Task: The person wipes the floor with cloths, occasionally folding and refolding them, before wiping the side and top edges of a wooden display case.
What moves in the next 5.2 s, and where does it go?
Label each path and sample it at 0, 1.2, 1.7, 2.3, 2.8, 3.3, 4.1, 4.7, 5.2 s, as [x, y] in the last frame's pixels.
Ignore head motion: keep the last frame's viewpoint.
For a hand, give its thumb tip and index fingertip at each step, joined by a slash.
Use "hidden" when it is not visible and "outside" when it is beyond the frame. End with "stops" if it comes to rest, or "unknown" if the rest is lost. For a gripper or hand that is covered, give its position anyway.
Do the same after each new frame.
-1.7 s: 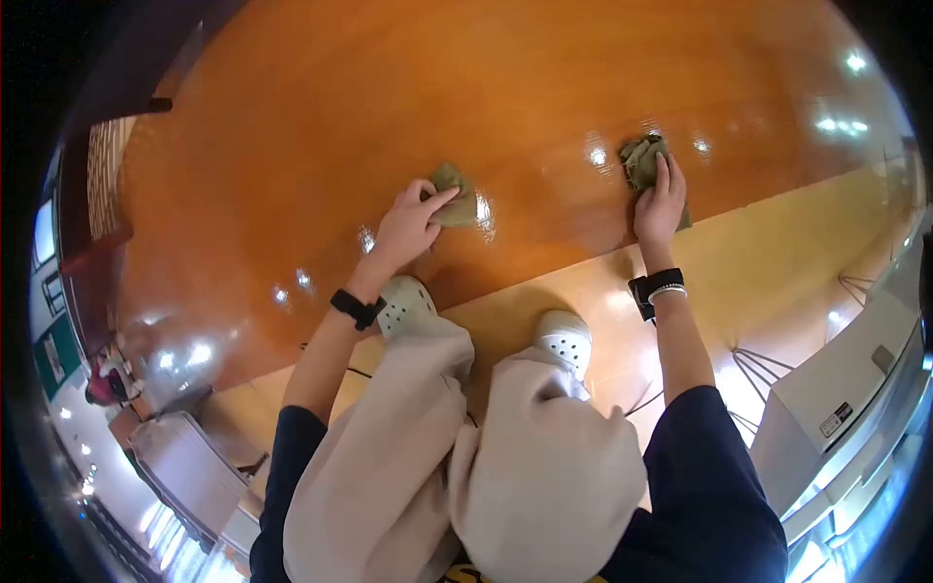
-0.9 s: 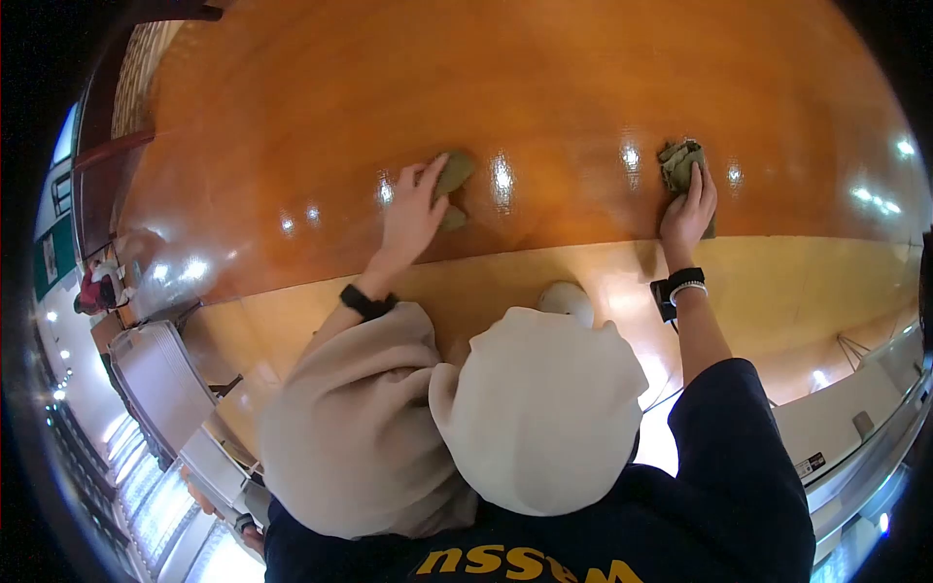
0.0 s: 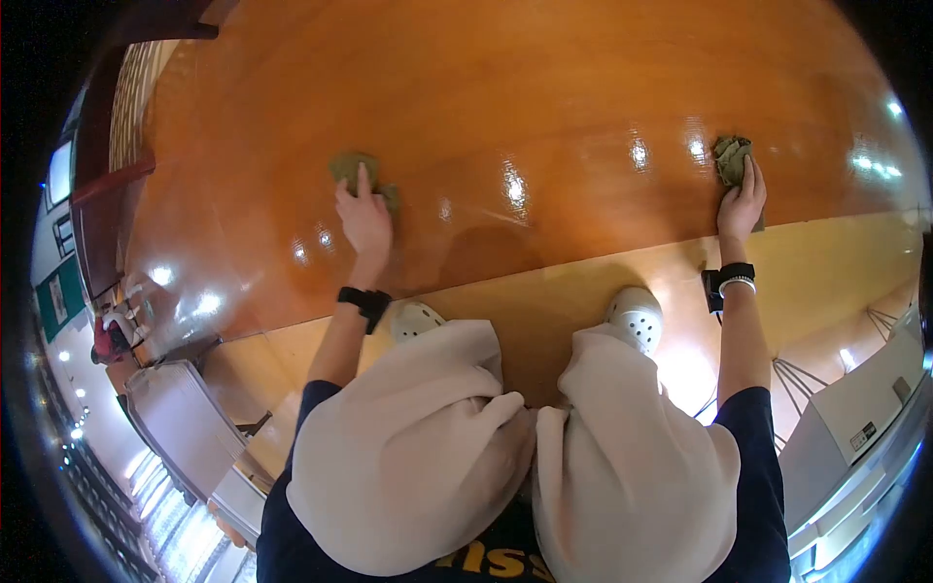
olive green cloth: [360, 176] [546, 263] [319, 291] [538, 249] [363, 179] [482, 141] [535, 253] [776, 205] [659, 63]
dark olive crumpled cloth: [732, 162] [735, 160] [733, 161] [730, 160] [523, 186] [791, 173] [747, 160] [765, 188] [770, 222]
left hand: [377, 192]/[366, 165] [523, 302]/[556, 284] [330, 302]/[324, 288] [526, 287]/[544, 270] [364, 187]/[357, 166] [487, 170]/[490, 141] [515, 264]/[532, 239] [764, 206]/[782, 184] [652, 62]/[663, 50]
right hand: [740, 185]/[747, 157] [742, 183]/[752, 155] [741, 185]/[750, 155] [734, 182]/[746, 152] [496, 212]/[478, 190] [792, 189]/[799, 164] [747, 173]/[744, 151] [757, 203]/[762, 174] [767, 241]/[770, 209]

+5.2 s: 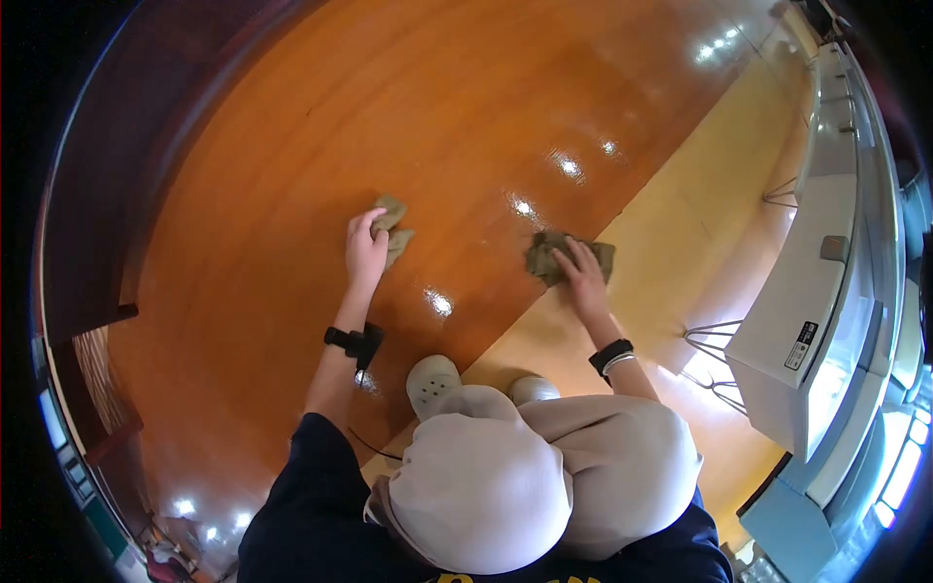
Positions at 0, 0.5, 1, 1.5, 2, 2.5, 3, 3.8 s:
olive green cloth: [389, 227] [410, 221] [410, 216] [409, 214] [392, 115] [582, 243] [396, 205] [315, 242]
dark olive crumpled cloth: [566, 258] [611, 240] [521, 227] [608, 115] [658, 94] [657, 91] [471, 181] [592, 130]
left hand: [383, 232]/[386, 213] [406, 256]/[414, 226] [405, 244]/[412, 218] [406, 241]/[410, 216] [387, 129]/[394, 111] [589, 264]/[593, 259] [387, 222]/[399, 213] [312, 260]/[314, 234]
right hand: [574, 274]/[558, 249] [610, 262]/[611, 229] [508, 253]/[493, 223] [613, 118]/[600, 101] [654, 90]/[656, 74] [651, 88]/[654, 74] [454, 215]/[432, 200] [596, 135]/[580, 120]

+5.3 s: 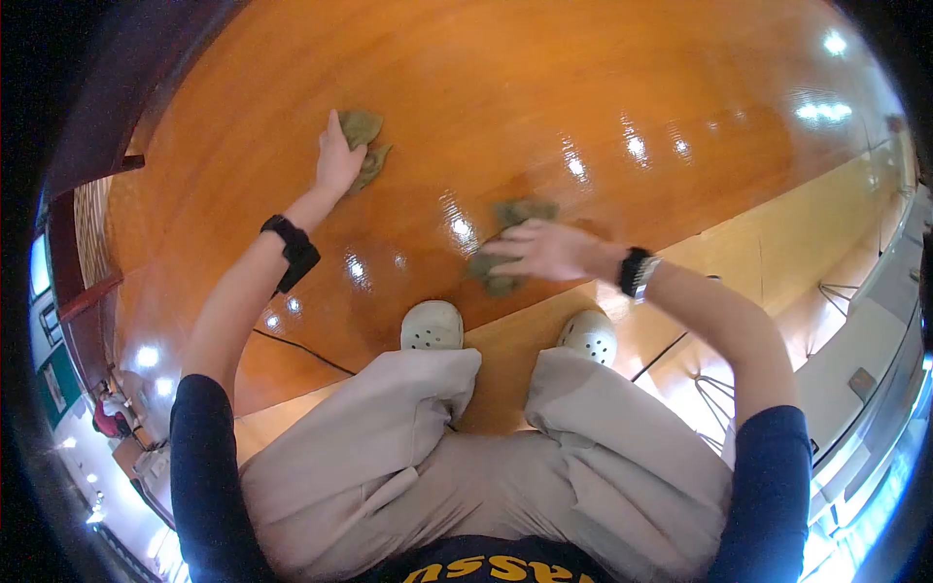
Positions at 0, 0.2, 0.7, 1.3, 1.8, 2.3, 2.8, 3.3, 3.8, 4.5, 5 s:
olive green cloth: [363, 143] [411, 118] [466, 202] [258, 206] [403, 20] [440, 132] [298, 116] [541, 135] [300, 115] [407, 76] [441, 206]
dark olive crumpled cloth: [510, 245] [626, 154] [659, 99] [484, 133] [654, 89] [652, 94] [568, 190] [569, 199] [569, 190] stops
left hand: [359, 145]/[331, 107] [423, 137]/[407, 97] [432, 221]/[459, 214] [264, 198]/[240, 204] [428, 36]/[415, 15] [425, 160]/[434, 144] [311, 108]/[296, 101] [512, 169]/[532, 153] [307, 136]/[299, 115] [409, 98]/[406, 79] [416, 230]/[424, 212]
right hand: [524, 268]/[494, 270] [638, 182]/[615, 149] [653, 83]/[671, 85] [496, 154]/[465, 143] [655, 108]/[657, 79] [650, 106]/[654, 78] [568, 219]/[555, 179] [569, 225]/[554, 188] [572, 219]/[551, 188] stops

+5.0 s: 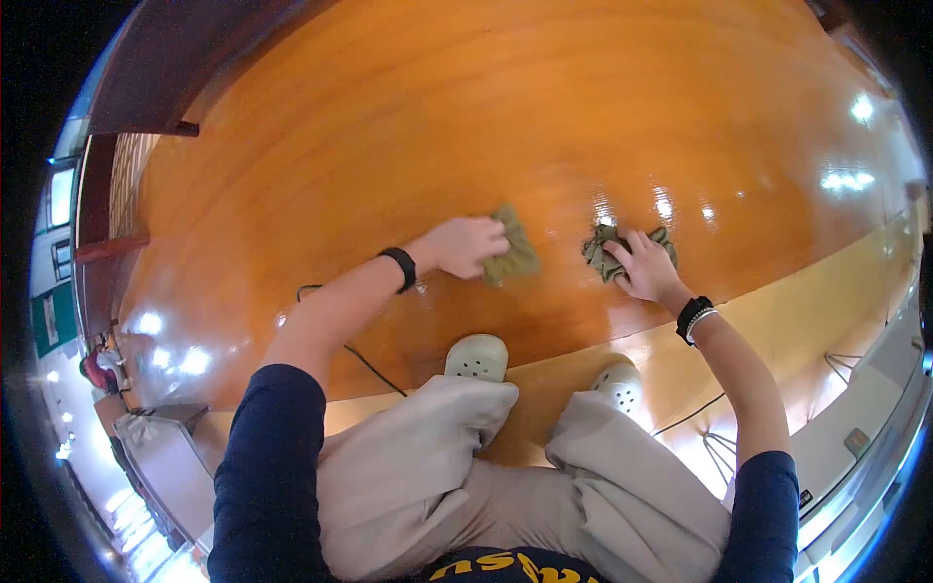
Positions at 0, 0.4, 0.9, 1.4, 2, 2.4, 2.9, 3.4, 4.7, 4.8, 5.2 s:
olive green cloth: [509, 248] [364, 143] [536, 226] [446, 181] [444, 182] [447, 180] [454, 179] [452, 182] [504, 239] [532, 284] [505, 242]
dark olive crumpled cloth: [621, 252] [622, 252] [571, 320] [710, 192] [576, 269] [745, 234] [613, 326] [759, 249] [748, 221] [742, 221] [720, 220]
left hand: [481, 265]/[492, 250] [375, 161]/[357, 144] [516, 252]/[528, 233] [432, 200]/[429, 183] [429, 201]/[431, 180] [441, 200]/[438, 184] [448, 199]/[445, 184] [447, 206]/[442, 185] [483, 265]/[498, 247] [513, 307]/[529, 295] [475, 251]/[492, 243]
right hand: [619, 274]/[608, 244] [620, 273]/[609, 239] [571, 346]/[550, 335] [702, 211]/[717, 189] [580, 289]/[554, 273] [749, 248]/[747, 226] [609, 338]/[600, 315] [765, 244]/[771, 231] [747, 237]/[758, 212] [742, 237]/[754, 213] [713, 231]/[732, 210]

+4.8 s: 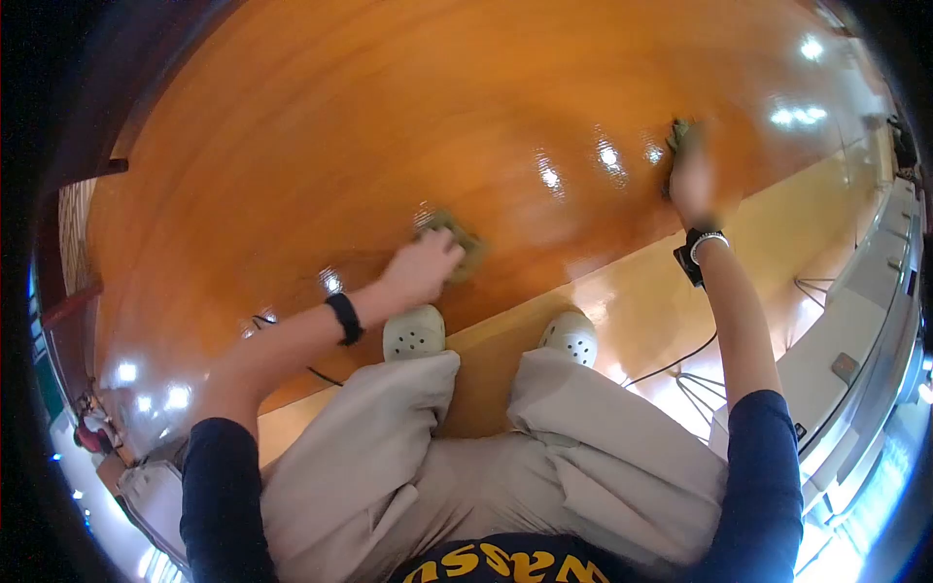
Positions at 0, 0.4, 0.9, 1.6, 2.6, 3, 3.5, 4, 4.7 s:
olive green cloth: [453, 245] [417, 207] [376, 160] [378, 161] [377, 160] [397, 173] [443, 234] [366, 165] [395, 138]
dark olive crumpled cloth: [679, 149] [653, 150] [468, 260] [665, 159] [755, 184] [649, 162] [571, 89] [562, 202] [525, 217]
left hand: [437, 272]/[451, 257] [388, 222]/[404, 210] [351, 183]/[364, 162] [352, 181]/[367, 157] [358, 173]/[369, 152] [386, 195]/[398, 178] [421, 238]/[434, 234] [349, 151]/[346, 134] [392, 126]/[386, 109]
right hand: [682, 165]/[692, 139] [648, 163]/[666, 138] [474, 278]/[453, 277] [661, 169]/[672, 145] [751, 193]/[760, 172] [651, 195]/[642, 157] [588, 104]/[570, 75] [579, 226]/[567, 193] [443, 180]/[436, 124]

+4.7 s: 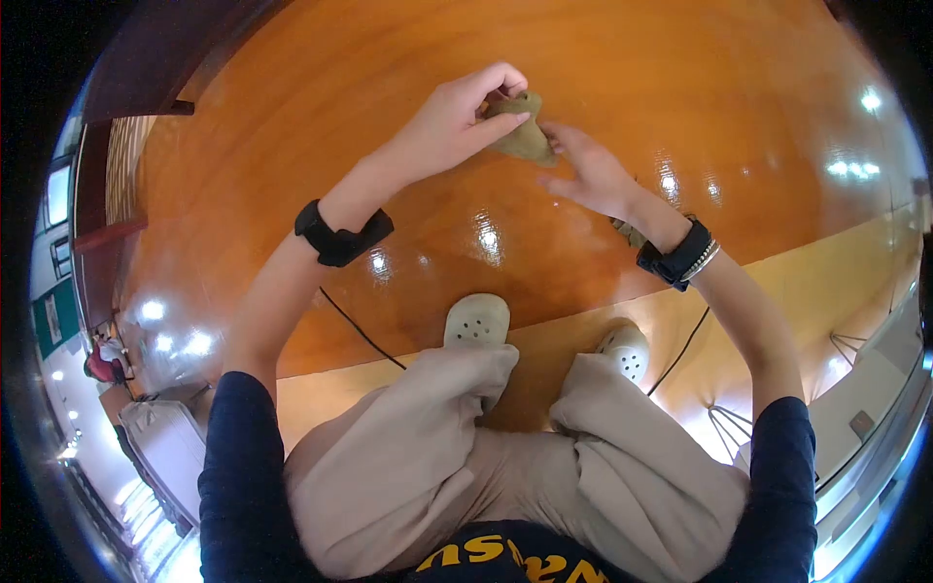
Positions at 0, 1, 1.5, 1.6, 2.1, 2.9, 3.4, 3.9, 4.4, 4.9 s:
olive green cloth: [519, 128] [541, 241] [537, 197] [556, 126] [520, 282] [524, 213] [534, 190] [532, 203] [537, 199] [547, 99]
left hand: [518, 116]/[514, 99] [484, 272]/[491, 263] [493, 152]/[489, 138] [490, 119]/[485, 104] [470, 308]/[479, 293] [480, 254]/[487, 241] [486, 160]/[478, 143] [476, 252]/[481, 238] [479, 182]/[470, 168] [480, 125]/[472, 114]
right hand: [543, 178]/[543, 124] [581, 300]/[575, 293] [606, 184]/[607, 173] [618, 140]/[618, 130] [574, 330]/[568, 326] [591, 258]/[580, 250] [610, 196]/[603, 183] [592, 256]/[586, 247] [602, 194]/[607, 190] [605, 155]/[609, 144]

